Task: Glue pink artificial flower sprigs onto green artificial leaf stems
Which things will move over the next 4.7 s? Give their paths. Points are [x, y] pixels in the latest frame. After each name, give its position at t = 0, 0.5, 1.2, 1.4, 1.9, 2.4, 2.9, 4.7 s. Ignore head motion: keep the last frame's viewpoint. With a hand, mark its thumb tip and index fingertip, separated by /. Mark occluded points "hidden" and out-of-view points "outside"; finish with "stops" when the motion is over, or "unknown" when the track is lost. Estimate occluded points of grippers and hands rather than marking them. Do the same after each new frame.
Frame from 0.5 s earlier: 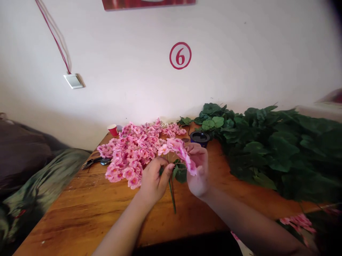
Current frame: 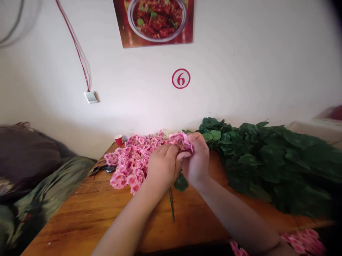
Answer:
pink flower sprig bunch: [181, 142] [179, 135] [175, 141] [175, 142] [174, 140] [174, 141] [174, 144] [173, 145]
left hand: [187, 153]/[180, 159] [175, 134]/[175, 151] [175, 136]/[170, 148] [174, 137]/[170, 148] [175, 138]/[173, 151] [175, 138]/[171, 140] [176, 138]/[182, 135] [169, 137]/[178, 137]
right hand: [189, 136]/[191, 145] [182, 127]/[181, 135] [179, 137]/[178, 144] [187, 137]/[180, 141] [177, 136]/[173, 139] [178, 137]/[175, 143] [173, 136]/[171, 139] [170, 139]/[169, 148]

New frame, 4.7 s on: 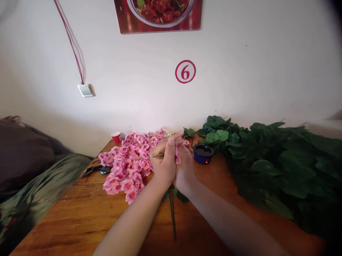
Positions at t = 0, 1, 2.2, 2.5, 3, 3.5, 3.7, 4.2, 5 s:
pink flower sprig bunch: [177, 149] [210, 134] [200, 145] [201, 142] [201, 139] [202, 139] [198, 142] [194, 142] [181, 152]
left hand: [173, 139]/[183, 140] [133, 124]/[149, 131] [158, 127]/[169, 138] [159, 128]/[169, 138] [163, 150]/[161, 150] [167, 166]/[166, 172] [166, 167]/[166, 167] [170, 169]/[171, 169] [174, 174]/[173, 174]
right hand: [174, 142]/[171, 153] [212, 128]/[219, 136] [198, 142]/[203, 145] [200, 139]/[204, 143] [202, 136]/[206, 141] [201, 137]/[205, 142] [197, 139]/[201, 143] [193, 139]/[198, 144] [180, 145]/[190, 150]

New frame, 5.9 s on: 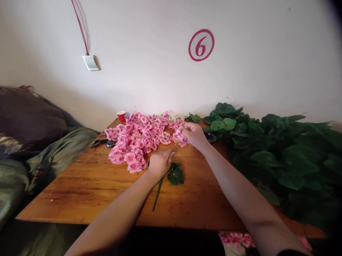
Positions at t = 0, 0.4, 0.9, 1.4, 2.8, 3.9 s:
pink flower sprig bunch: [180, 134] [179, 135] [180, 136] [180, 136] [180, 136] [177, 146]
right hand: [181, 129]/[190, 133] [181, 130]/[190, 134] [181, 129]/[190, 134] [181, 129]/[190, 134] [178, 129]/[187, 135] [173, 144]/[176, 147]

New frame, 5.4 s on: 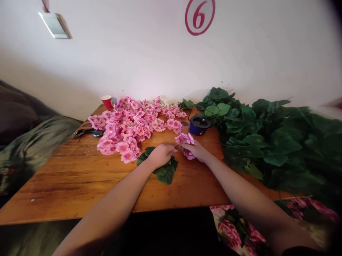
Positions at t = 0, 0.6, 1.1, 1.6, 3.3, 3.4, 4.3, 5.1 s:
pink flower sprig bunch: [186, 143] [185, 143] [185, 143] [184, 140] [175, 122] [175, 123] [198, 114] [182, 124]
green leaf stem: [159, 165] [160, 167] [161, 167] [160, 165] [168, 155] [168, 153] [179, 157] [173, 159]
right hand: [180, 144]/[182, 147] [180, 146]/[182, 148] [179, 147]/[180, 148] [180, 141]/[182, 147] [179, 142]/[175, 139] [180, 143]/[177, 141] [187, 135]/[186, 135] [180, 140]/[181, 142]

